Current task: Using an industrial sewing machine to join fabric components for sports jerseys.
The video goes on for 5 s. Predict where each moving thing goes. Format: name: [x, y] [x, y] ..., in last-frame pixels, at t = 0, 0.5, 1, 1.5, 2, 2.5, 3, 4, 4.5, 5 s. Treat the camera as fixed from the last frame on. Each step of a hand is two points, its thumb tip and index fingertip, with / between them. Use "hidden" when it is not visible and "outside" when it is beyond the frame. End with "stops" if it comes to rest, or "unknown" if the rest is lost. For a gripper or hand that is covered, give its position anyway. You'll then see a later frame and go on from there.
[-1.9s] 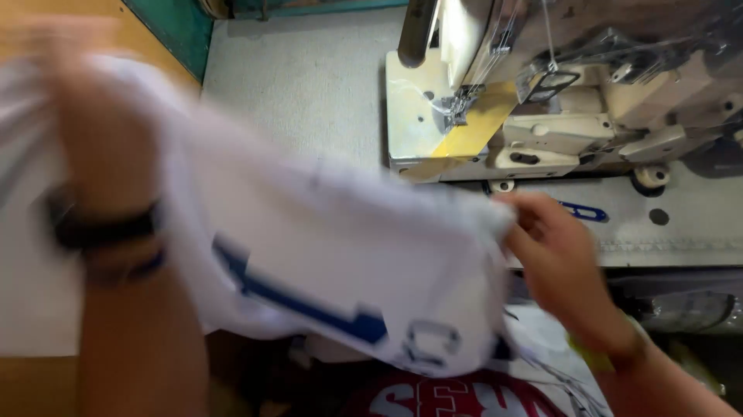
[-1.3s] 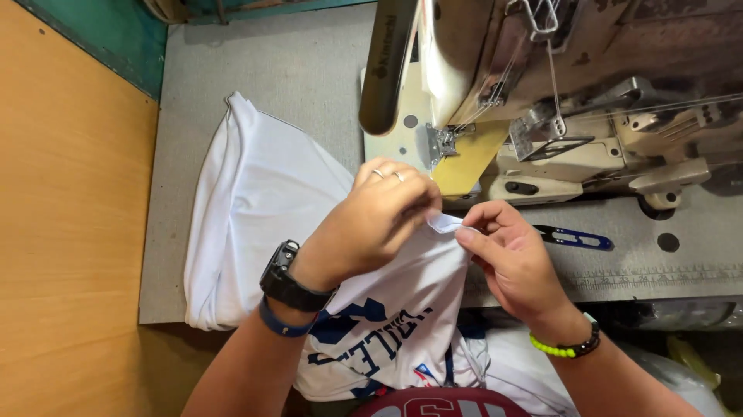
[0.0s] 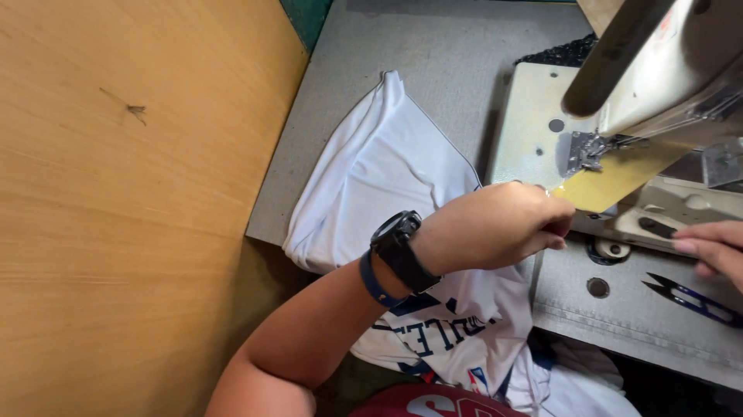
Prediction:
white jersey with navy CABILES 13 print: [377, 220] [452, 267] [454, 273] [435, 215] [451, 250] [428, 226] [434, 224] [433, 224] [424, 225] [428, 221]
left hand: [563, 243]/[552, 239] [565, 246]/[554, 234] [588, 260]/[570, 250] [575, 231]/[576, 209] [521, 127]/[526, 136] [590, 230]/[588, 191] [589, 199]/[592, 195] [587, 227]/[600, 199] [602, 217]/[594, 174] [607, 221]/[597, 172]
right hand: [664, 244]/[655, 230] [629, 249]/[617, 248] [600, 237]/[596, 251] [595, 230]/[589, 222] [592, 182]/[598, 184] [602, 159]/[608, 168] [612, 177]/[612, 179] [598, 174]/[601, 175] [621, 159]/[627, 169] [610, 143]/[614, 163]

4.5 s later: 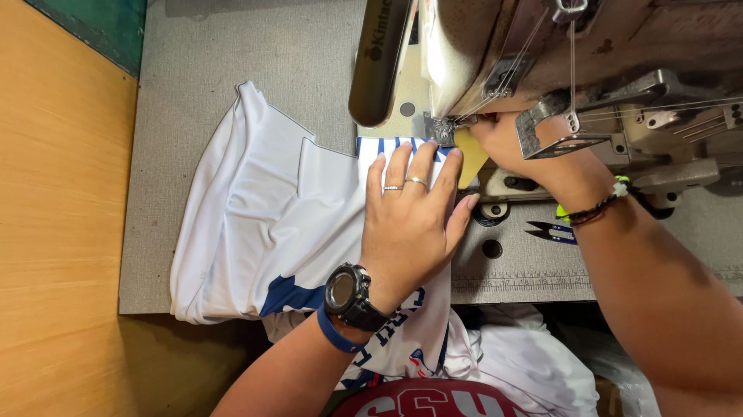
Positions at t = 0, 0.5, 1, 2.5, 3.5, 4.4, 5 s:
white jersey with navy CABILES 13 print: [319, 243] [320, 239] [317, 236] [340, 292] [322, 255] [360, 234] [358, 257]
left hand: [474, 195]/[456, 154] [477, 200]/[456, 152] [478, 211]/[455, 152] [460, 188]/[438, 158] [442, 185]/[435, 159] [426, 93]/[425, 102] [387, 121]/[385, 86]
right hand: [486, 124]/[494, 131] [472, 112]/[482, 129] [477, 113]/[489, 126] [482, 271]/[488, 253] [487, 351]/[473, 339] [480, 249]/[460, 238] [458, 271]/[485, 274]

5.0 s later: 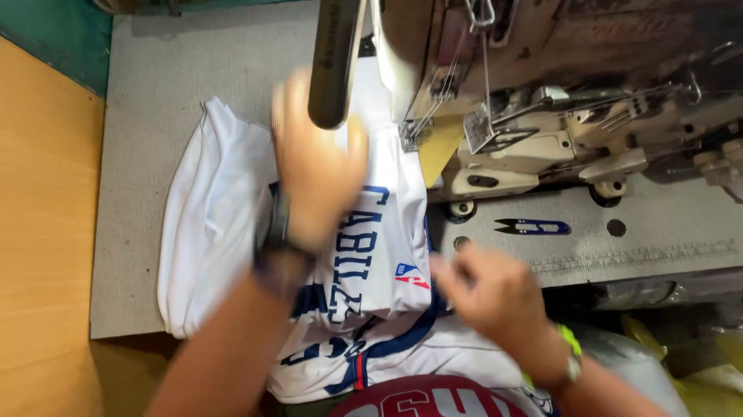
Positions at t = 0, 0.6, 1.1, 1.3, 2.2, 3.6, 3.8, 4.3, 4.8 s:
white jersey with navy CABILES 13 print: [331, 255] [304, 248] [307, 244] [311, 242] [310, 253] [321, 249] [324, 240] [328, 224] [335, 234]
left hand: [351, 124]/[347, 91] [406, 276]/[401, 269] [393, 307]/[394, 295] [407, 304]/[386, 295] [468, 382]/[457, 400] [388, 131]/[396, 120] [387, 120]/[395, 102] [375, 52]/[381, 42] [383, 113]/[393, 99]
right hand: [427, 262]/[453, 264] [421, 320]/[428, 334] [397, 332]/[424, 344] [424, 333]/[408, 323] [450, 293]/[445, 269] [450, 321]/[442, 304] [452, 300]/[440, 283] [436, 218]/[425, 209] [441, 209]/[414, 198]

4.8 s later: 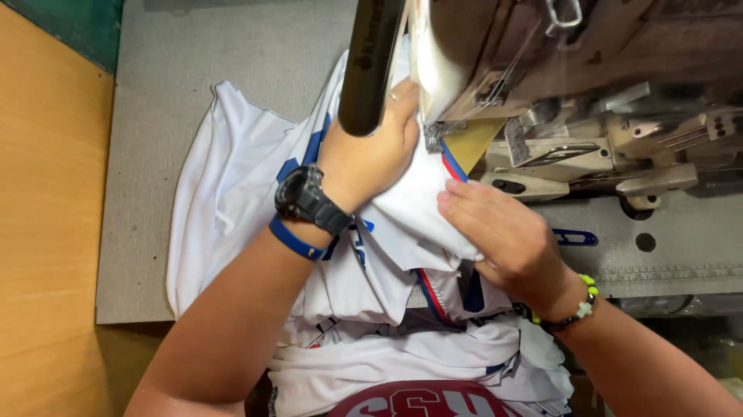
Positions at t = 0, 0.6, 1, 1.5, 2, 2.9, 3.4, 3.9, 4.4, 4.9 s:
white jersey with navy CABILES 13 print: [348, 237] [345, 243] [349, 247] [344, 217] [345, 205] [325, 217] [322, 214] [318, 230] [314, 221] [324, 207]
left hand: [406, 110]/[417, 96] [407, 139]/[425, 109] [414, 135]/[429, 103] [421, 91]/[422, 40] [393, 48]/[410, 46] [386, 281]/[375, 273] [382, 270]/[386, 273] [451, 288]/[441, 304] [413, 191]/[421, 179] [435, 204]/[436, 180]
right hand: [464, 219]/[436, 206] [465, 258]/[448, 246] [459, 251]/[448, 243] [452, 196]/[447, 192] [455, 225]/[470, 218] [511, 145]/[508, 191] [532, 174]/[542, 186] [459, 220]/[444, 208] [440, 231]/[425, 221] [462, 220]/[437, 207]

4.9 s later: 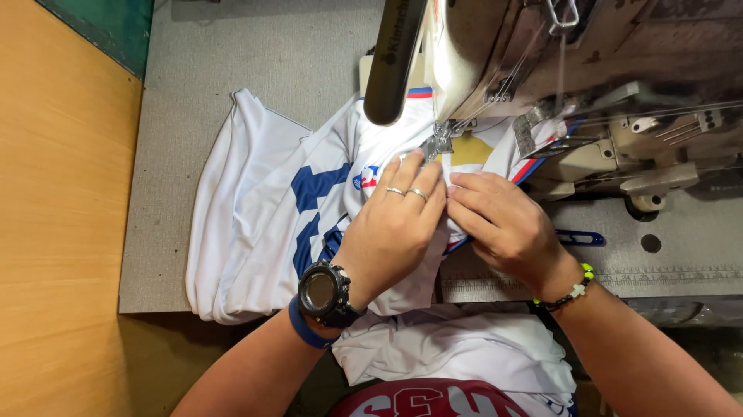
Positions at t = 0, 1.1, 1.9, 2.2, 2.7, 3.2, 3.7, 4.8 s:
white jersey with navy CABILES 13 print: [337, 203] [336, 211] [351, 222] [333, 219] [339, 214] [363, 237] [353, 231] [349, 233]
left hand: [441, 200]/[443, 178] [452, 258]/[447, 236] [512, 334]/[490, 346] [413, 159]/[412, 154] [429, 166]/[429, 153] [422, 134]/[432, 120] [418, 101]/[423, 93] [504, 415]/outside
right hand: [468, 216]/[444, 203] [485, 178]/[451, 171] [473, 221]/[456, 214] [462, 226]/[447, 218] [466, 196]/[445, 188] [457, 237]/[440, 226] [456, 189]/[443, 184] [467, 342]/[460, 326]

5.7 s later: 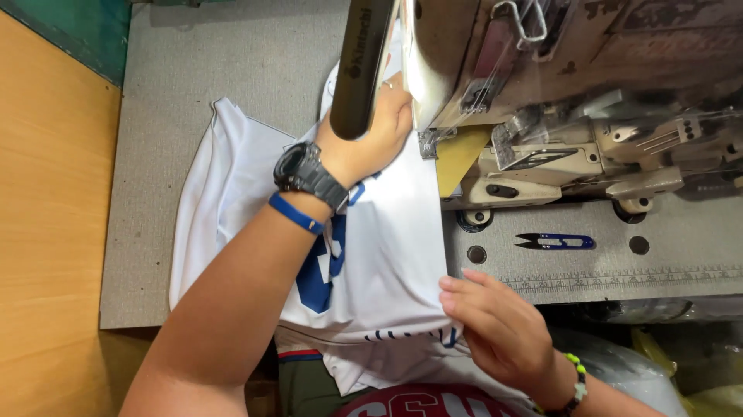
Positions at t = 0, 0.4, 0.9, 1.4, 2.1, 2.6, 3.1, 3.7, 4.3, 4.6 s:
white jersey with navy CABILES 13 print: [342, 232] [343, 242] [351, 223] [319, 213] [327, 182] [376, 130] stops
white jersey with navy print and stripes: [401, 365] [401, 365] [401, 365] [412, 350] [447, 286] [463, 316] [289, 267] [303, 247] [306, 247] [316, 246]
left hand: [401, 101]/[394, 120] [406, 98]/[398, 57] [398, 103]/[399, 113] [397, 143]/[410, 120] [402, 77]/[391, 63] [423, 366]/[414, 348] [229, 137]/[223, 130] [443, 221]/[440, 178] [445, 224]/[437, 183] [410, 214]/[420, 178]
right hand: [462, 320]/[446, 305] [456, 325]/[437, 304] [456, 315]/[447, 297] [465, 323]/[446, 305] [452, 189]/[433, 186] [454, 251]/[445, 230] [392, 290]/[385, 298] [454, 325]/[447, 332] [457, 329]/[453, 340] [421, 322]/[418, 329]

